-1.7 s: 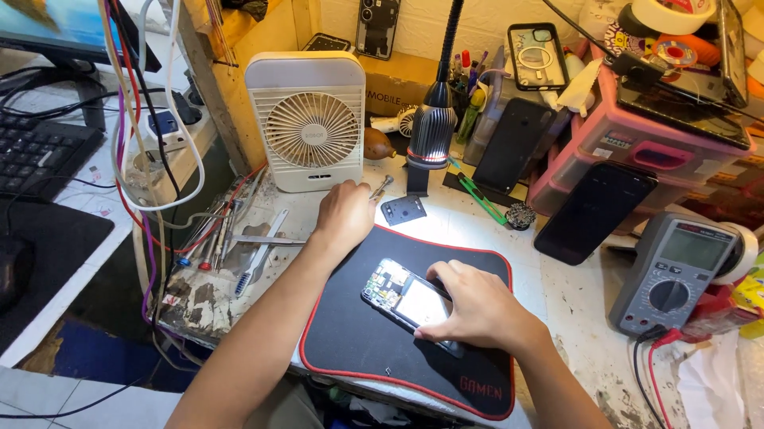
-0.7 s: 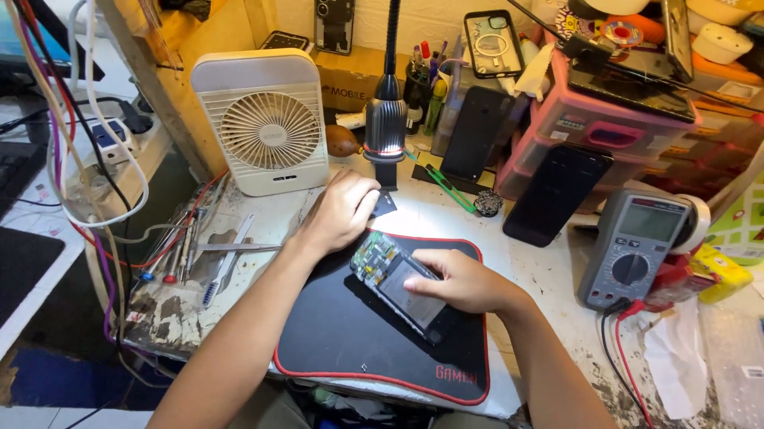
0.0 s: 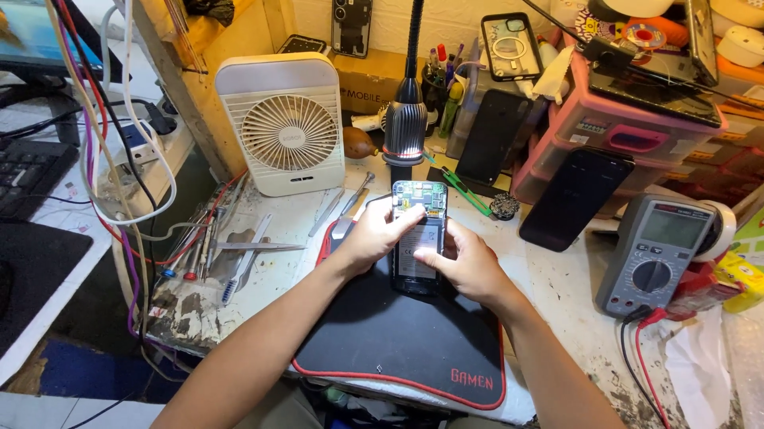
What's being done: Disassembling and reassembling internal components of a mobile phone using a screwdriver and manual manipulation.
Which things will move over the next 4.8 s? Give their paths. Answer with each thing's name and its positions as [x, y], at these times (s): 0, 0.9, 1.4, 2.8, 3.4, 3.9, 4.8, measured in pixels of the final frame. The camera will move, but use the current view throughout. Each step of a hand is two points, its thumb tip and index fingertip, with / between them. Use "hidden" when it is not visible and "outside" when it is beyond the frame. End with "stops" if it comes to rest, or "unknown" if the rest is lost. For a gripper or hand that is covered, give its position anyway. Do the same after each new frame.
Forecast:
opened smartphone with exposed battery: [419, 237] [453, 231] [451, 231] [434, 245] [434, 247] [434, 246] [439, 256]
black plastic motherboard cover: [392, 206] [392, 206] [401, 207] [424, 209] [425, 210] [424, 208] [445, 221]
left hand: [423, 207]/[430, 205] [382, 195]/[389, 192] [401, 222]/[388, 195] [413, 202]/[419, 198] [413, 202]/[418, 195] [411, 195]/[416, 189] [443, 211]/[445, 198]
right hand: [413, 251]/[416, 226] [450, 237]/[453, 210] [456, 240]/[453, 205] [439, 257]/[425, 223] [434, 257]/[421, 221] [434, 255]/[421, 222] [460, 221]/[451, 220]

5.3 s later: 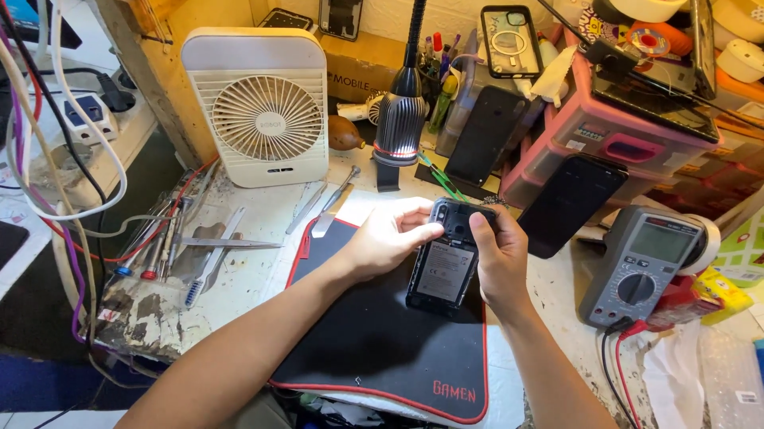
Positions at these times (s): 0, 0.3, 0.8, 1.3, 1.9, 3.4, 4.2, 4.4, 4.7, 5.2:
opened smartphone with exposed battery: [446, 257] [447, 262] [445, 268] [444, 269] [441, 274] [430, 289] [432, 285] [433, 273] [430, 266] [434, 277]
black plastic motherboard cover: [461, 222] [462, 225] [460, 228] [457, 230] [450, 236] [450, 249] [447, 240] [455, 229] [446, 219] [454, 230]
left hand: [444, 230]/[453, 212] [443, 230]/[454, 219] [437, 227]/[449, 226] [441, 230]/[452, 229] [441, 213]/[450, 234] [432, 226]/[448, 236] [420, 210]/[432, 224] [440, 231]/[449, 245] [433, 217]/[440, 232] [436, 226]/[445, 240]
right hand: [469, 214]/[460, 220] [469, 214]/[457, 225] [467, 214]/[455, 229] [466, 215]/[451, 227] [460, 221]/[447, 231] [462, 224]/[464, 267] [449, 238]/[435, 265] [456, 229]/[444, 258] [463, 229]/[454, 274] [523, 221]/[476, 263]

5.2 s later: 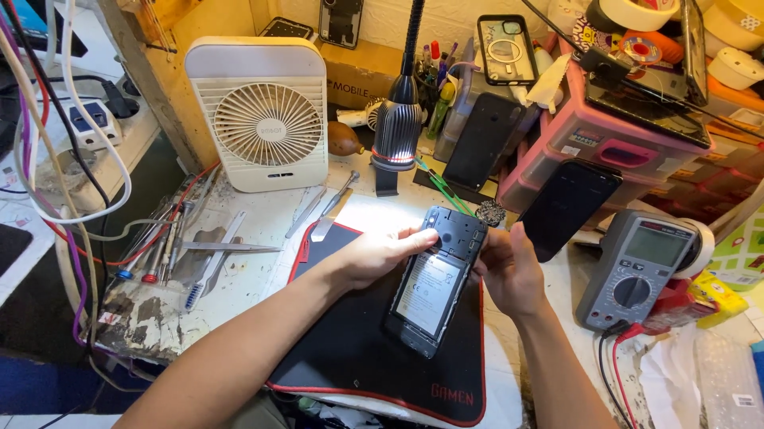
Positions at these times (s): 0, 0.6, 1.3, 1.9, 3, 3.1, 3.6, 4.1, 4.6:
opened smartphone with exposed battery: [434, 280] [417, 275] [424, 264] [440, 233] [441, 261] [439, 264] [439, 276] stops
black plastic motherboard cover: [454, 234] [449, 243] [450, 238] [450, 226] [459, 218] [455, 221] [456, 234] stops
left hand: [436, 230]/[445, 244] [431, 242]/[444, 245] [439, 235]/[453, 230] [430, 231]/[432, 221] [438, 224]/[445, 220] [437, 227]/[440, 230] [440, 236]/[440, 243] stops
right hand: [521, 225]/[475, 267] [484, 226]/[471, 270] [463, 266]/[453, 271] [459, 236]/[457, 236] [466, 231]/[462, 242] [458, 232]/[464, 249] [449, 234]/[446, 248] [447, 235]/[442, 247] [445, 238]/[440, 247]

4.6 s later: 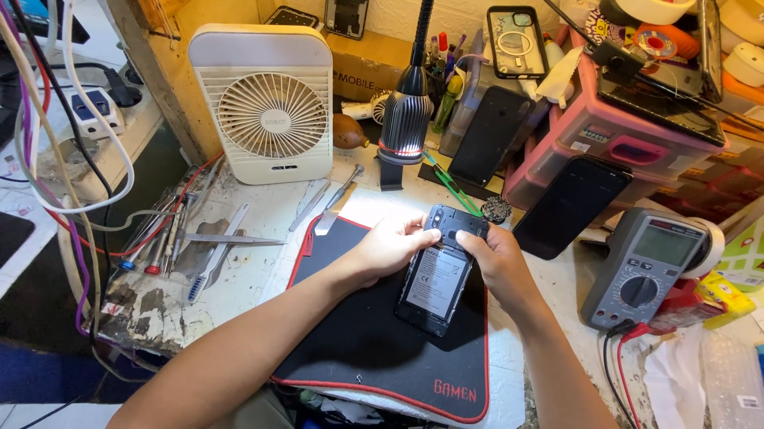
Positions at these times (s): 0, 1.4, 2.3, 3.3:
opened smartphone with exposed battery: [441, 271] [437, 267] [443, 252] [430, 247]
black plastic motherboard cover: [456, 229] [457, 227] [446, 210] [445, 205]
left hand: [442, 231]/[446, 239] [437, 218]/[442, 236] [434, 217]/[442, 204] [425, 197]/[434, 206]
right hand: [451, 233]/[445, 242] [460, 228]/[456, 256] [470, 226]/[455, 240] [466, 222]/[454, 223]

